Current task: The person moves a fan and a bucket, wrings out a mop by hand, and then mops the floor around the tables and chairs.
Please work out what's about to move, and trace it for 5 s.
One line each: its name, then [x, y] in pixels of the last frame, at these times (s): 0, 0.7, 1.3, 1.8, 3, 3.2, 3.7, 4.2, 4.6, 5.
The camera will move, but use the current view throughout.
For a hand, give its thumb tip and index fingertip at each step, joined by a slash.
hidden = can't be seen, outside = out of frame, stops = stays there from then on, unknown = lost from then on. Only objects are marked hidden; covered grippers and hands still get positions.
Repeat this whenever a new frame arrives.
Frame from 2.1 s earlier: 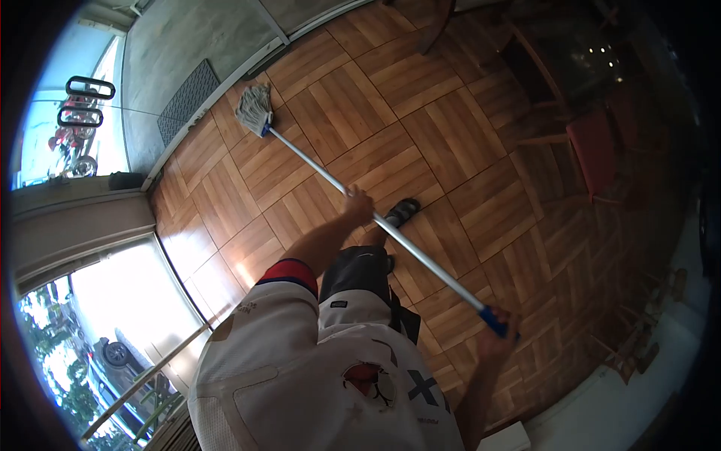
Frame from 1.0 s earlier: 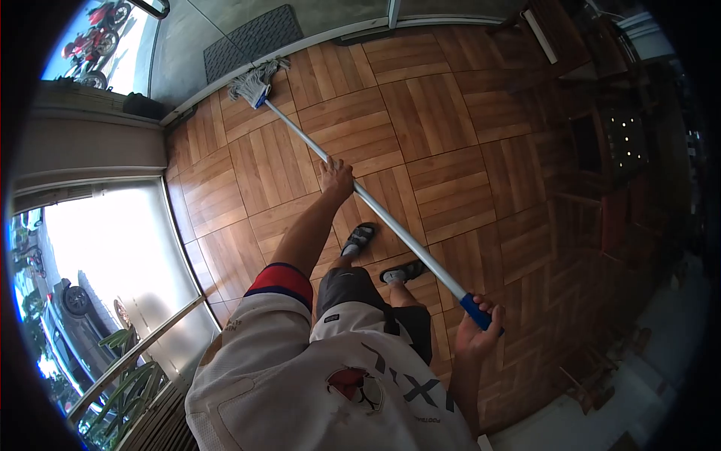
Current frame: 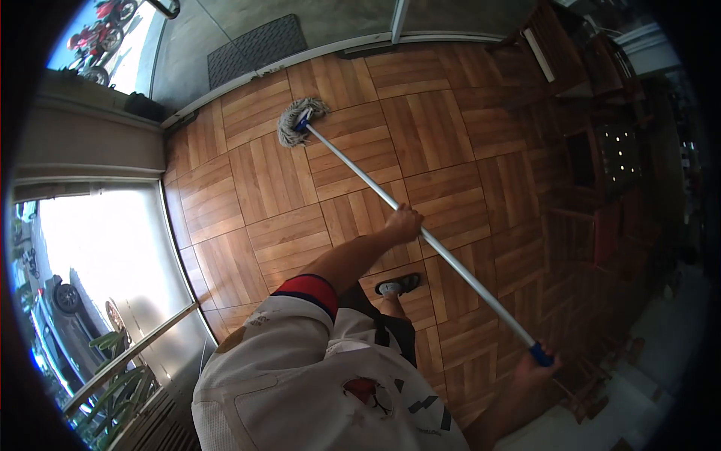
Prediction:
string mop with silver handle: [377, 189] [297, 219] [231, 246] [411, 342] [356, 398] [354, 384] [290, 382] [455, 419] [457, 390] [506, 363]

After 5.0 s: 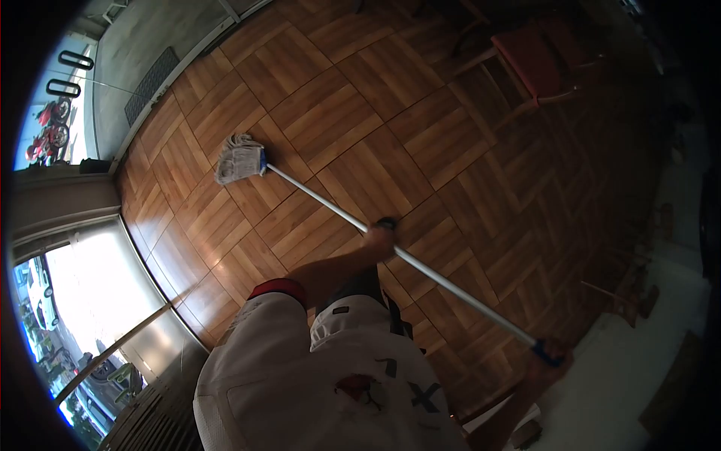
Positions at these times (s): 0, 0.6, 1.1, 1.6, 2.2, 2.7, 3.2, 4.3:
string mop with silver handle: [349, 219] [440, 209] [445, 166] [593, 218] [498, 128] [524, 192] [423, 201] hidden
left hand: [392, 250]/[391, 249] [500, 252]/[498, 252] [441, 204]/[431, 195] [613, 261]/[611, 258] [486, 152]/[483, 141] [581, 219]/[575, 216] [508, 217]/[505, 215] unknown
right hand: [573, 356]/[563, 362] [645, 347]/[638, 358] [613, 282]/[606, 286] unknown

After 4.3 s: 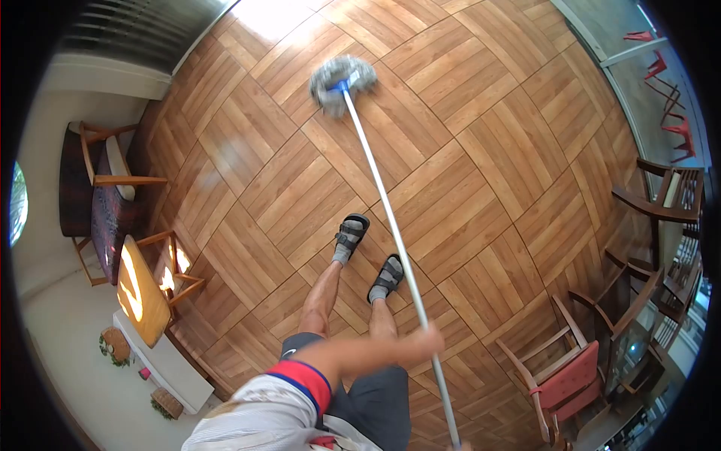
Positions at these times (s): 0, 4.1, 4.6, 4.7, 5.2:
string mop with silver handle: hidden hidden [315, 357] [327, 360] [387, 373]

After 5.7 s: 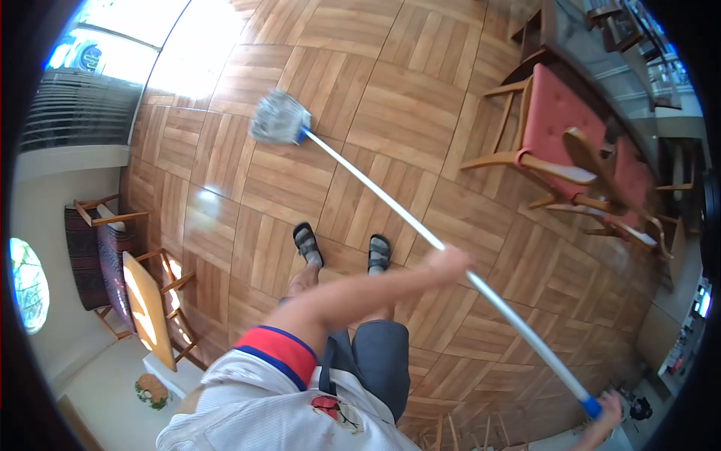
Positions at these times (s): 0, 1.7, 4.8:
string mop with silver handle: [408, 218] [442, 267] hidden
left hand: [461, 269]/[469, 268] [503, 354]/[505, 349] unknown

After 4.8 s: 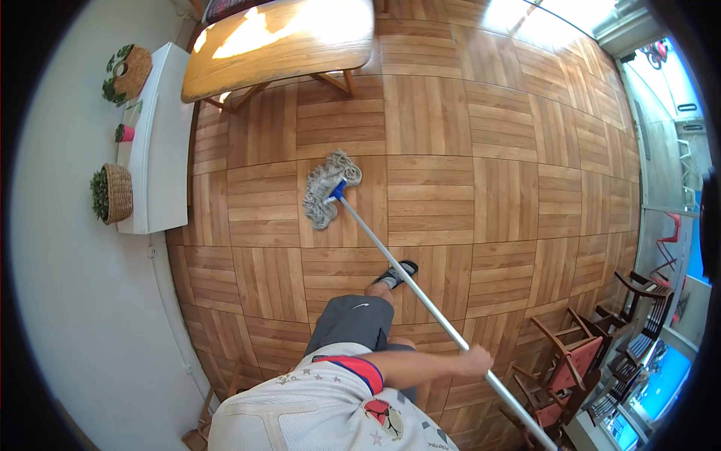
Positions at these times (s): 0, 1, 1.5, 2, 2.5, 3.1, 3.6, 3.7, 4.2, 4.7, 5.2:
string mop with silver handle: hidden [207, 261] [158, 215] [129, 183] [130, 197] [133, 212] [133, 275] [139, 302] [160, 267] [203, 257] [281, 238]

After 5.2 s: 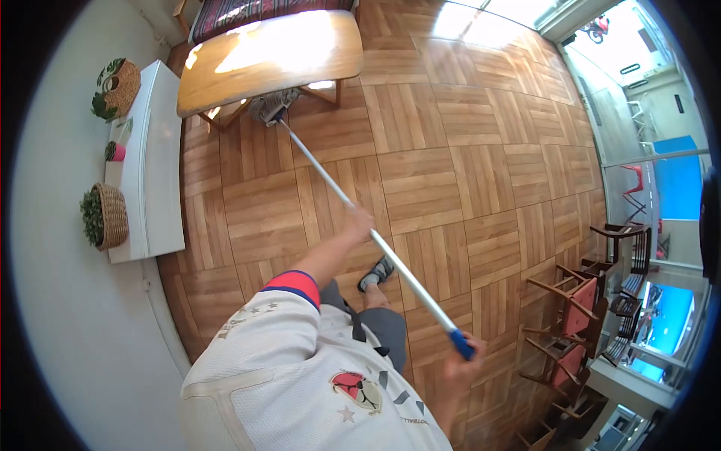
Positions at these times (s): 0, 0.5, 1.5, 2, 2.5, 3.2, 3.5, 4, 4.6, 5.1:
string mop with silver handle: [347, 201] [450, 275] [392, 267] [206, 308] [436, 300] [254, 376] [269, 404] [454, 383] [294, 441] [393, 446]
left hand: [371, 226]/[367, 228] [515, 322]/[513, 319] [480, 292]/[478, 287] [230, 290]/[231, 288] [529, 310]/[529, 305] [282, 348]/[280, 346] [286, 373]/[275, 368] [528, 407]/[529, 398] [310, 415]/[310, 413] [440, 439]/[440, 437]
right hand: [480, 346]/[476, 347] [650, 379]/[642, 384] [671, 304]/[664, 309] [309, 313]/[309, 314] [686, 314]/[676, 329] [384, 399]/[380, 400] [387, 420]/[385, 420] unknown

